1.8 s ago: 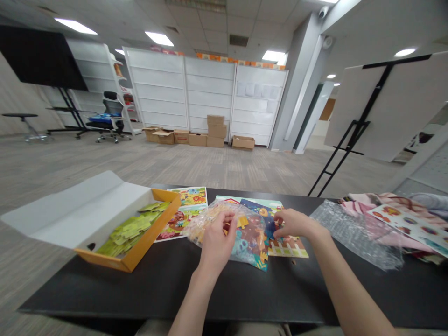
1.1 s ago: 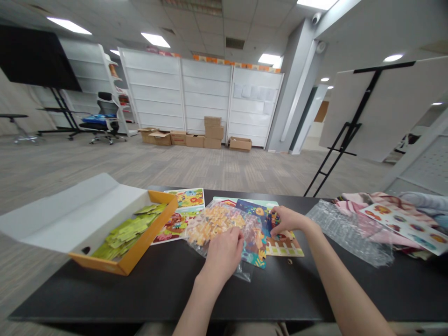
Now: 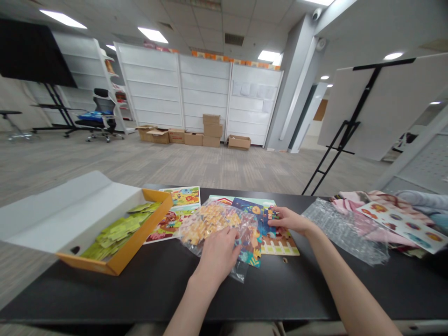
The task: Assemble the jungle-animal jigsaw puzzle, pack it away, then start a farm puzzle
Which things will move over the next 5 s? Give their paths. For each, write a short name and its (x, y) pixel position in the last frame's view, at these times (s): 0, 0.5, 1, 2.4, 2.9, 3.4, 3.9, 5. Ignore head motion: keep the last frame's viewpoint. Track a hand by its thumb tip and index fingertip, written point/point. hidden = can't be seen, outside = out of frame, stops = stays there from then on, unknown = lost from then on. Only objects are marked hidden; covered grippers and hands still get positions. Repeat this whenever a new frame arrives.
jungle-animal jigsaw puzzle: (253, 228) (261, 230) (269, 230) stops
dark blue flowered puzzle section: hidden (284, 214) (291, 216) (278, 216) (268, 213) (247, 225) (244, 226) (237, 229)
left hand: (238, 244)/(238, 242) (230, 238)/(232, 240) (228, 239)/(230, 240) (237, 245)/(238, 237) (244, 238)/(241, 233) (244, 233)/(244, 235) (238, 233)/(238, 236) (225, 224)/(227, 223)
right hand: (266, 223)/(270, 220) (279, 224)/(280, 218) (287, 221)/(291, 220) (272, 224)/(274, 220) (268, 214)/(267, 211) (252, 221)/(252, 218) (254, 222)/(254, 223) (244, 234)/(242, 232)

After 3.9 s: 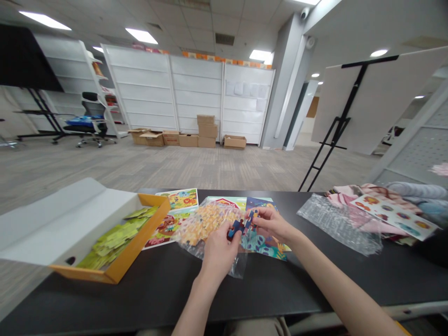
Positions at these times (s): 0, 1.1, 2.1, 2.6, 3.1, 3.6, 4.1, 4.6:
blue and orange puzzle section: hidden hidden hidden (277, 208) (275, 213) stops
left hand: (237, 232)/(238, 236) (224, 225)/(226, 223) (235, 241)/(234, 238) stops
right hand: (252, 221)/(252, 222) (243, 233)/(241, 231) (268, 209)/(271, 202) (273, 208)/(278, 206) (272, 215)/(275, 212) (274, 220)/(277, 214) (273, 216)/(274, 215) (273, 214)/(274, 213)

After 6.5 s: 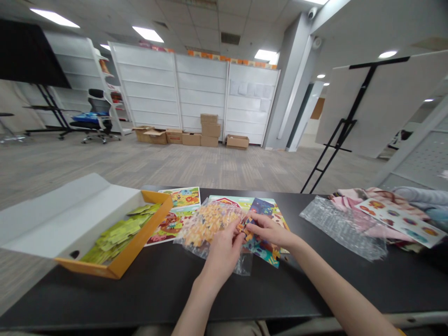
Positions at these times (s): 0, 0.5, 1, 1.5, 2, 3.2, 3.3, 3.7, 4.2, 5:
blue and brown puzzle section: hidden hidden hidden hidden hidden (266, 215) (265, 215) (272, 212) (266, 224) (276, 218)
left hand: (242, 233)/(244, 219) (228, 225)/(230, 221) (228, 224)/(230, 219) (226, 226)/(229, 219) (231, 238)/(238, 232) (236, 243)/(243, 237) (237, 243)/(243, 236) (237, 243)/(243, 235) (230, 238)/(235, 233) (232, 240)/(237, 234)
right hand: (246, 227)/(240, 225) (255, 216)/(255, 225) (242, 229)/(237, 230) (249, 222)/(242, 216) (266, 210)/(271, 206) (263, 221)/(270, 217) (262, 221)/(269, 215) (267, 213)/(269, 216) (264, 231)/(260, 223) (271, 224)/(270, 220)

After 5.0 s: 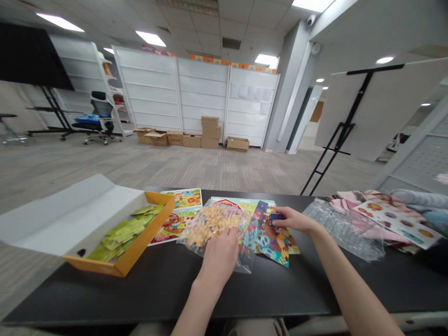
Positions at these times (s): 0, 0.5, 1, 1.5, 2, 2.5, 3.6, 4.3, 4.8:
blue and brown puzzle section: (276, 219) (275, 223) (261, 226) (260, 223) (251, 223) (259, 218) hidden hidden hidden
left hand: (233, 240)/(238, 235) (249, 247)/(252, 239) (252, 243)/(248, 226) (244, 237)/(249, 233) (244, 226)/(244, 220) (238, 241)/(242, 239) (235, 226)/(239, 222) (236, 233)/(241, 233) (235, 239)/(241, 238)
right hand: (272, 225)/(270, 221) (275, 225)/(270, 220) (263, 227)/(259, 221) (263, 221)/(260, 218) (252, 221)/(242, 215) (261, 213)/(257, 216) (239, 228)/(236, 226) (260, 209)/(266, 205) (267, 210)/(270, 210)

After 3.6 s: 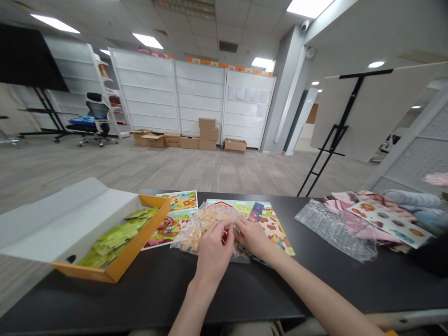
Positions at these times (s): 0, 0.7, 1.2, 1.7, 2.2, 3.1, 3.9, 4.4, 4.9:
navy and purple puzzle section: (256, 212) (256, 213) (262, 214) (267, 216) (246, 223) (239, 226) (262, 223) (259, 225) (263, 223)
left hand: (229, 229)/(234, 225) (231, 236)/(236, 236) (230, 243)/(236, 241) (234, 252)/(238, 249) (242, 234)/(240, 232) (228, 230)/(233, 234) (252, 260)/(255, 251) (244, 254)/(246, 249) (244, 250)/(245, 245)
right hand: (235, 230)/(232, 228) (256, 211)/(262, 207) (263, 212)/(266, 212) (268, 214)/(272, 215) (248, 222)/(250, 221) (248, 222)/(245, 227) (261, 220)/(263, 217) (256, 230)/(257, 225) (268, 218)/(267, 216)

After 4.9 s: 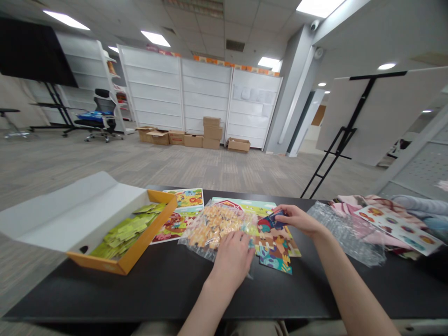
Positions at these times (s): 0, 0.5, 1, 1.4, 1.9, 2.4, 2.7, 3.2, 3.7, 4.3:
clear plastic bag of puzzle pieces: (217, 233) (217, 233) (217, 233) (218, 232) (216, 228) (215, 226) (216, 228) (226, 229) (224, 229) (219, 227)
navy and purple puzzle section: (271, 222) (256, 228) (254, 222) (261, 219) (250, 224) hidden hidden hidden hidden hidden
left hand: (251, 249)/(251, 244) (249, 235)/(251, 231) (244, 229)/(248, 223) (250, 251)/(248, 232) (230, 224)/(231, 228) (234, 223)/(235, 223) (234, 227)/(235, 226) (213, 212)/(214, 215) (221, 215)/(219, 217) (235, 224)/(236, 226)
right hand: (275, 218)/(274, 216) (262, 224)/(260, 221) (254, 224)/(249, 217) (260, 214)/(254, 215) (252, 226)/(249, 222) (237, 234)/(232, 236) (265, 215)/(256, 215) (252, 242)/(246, 234) (258, 227)/(261, 228) (244, 234)/(243, 235)

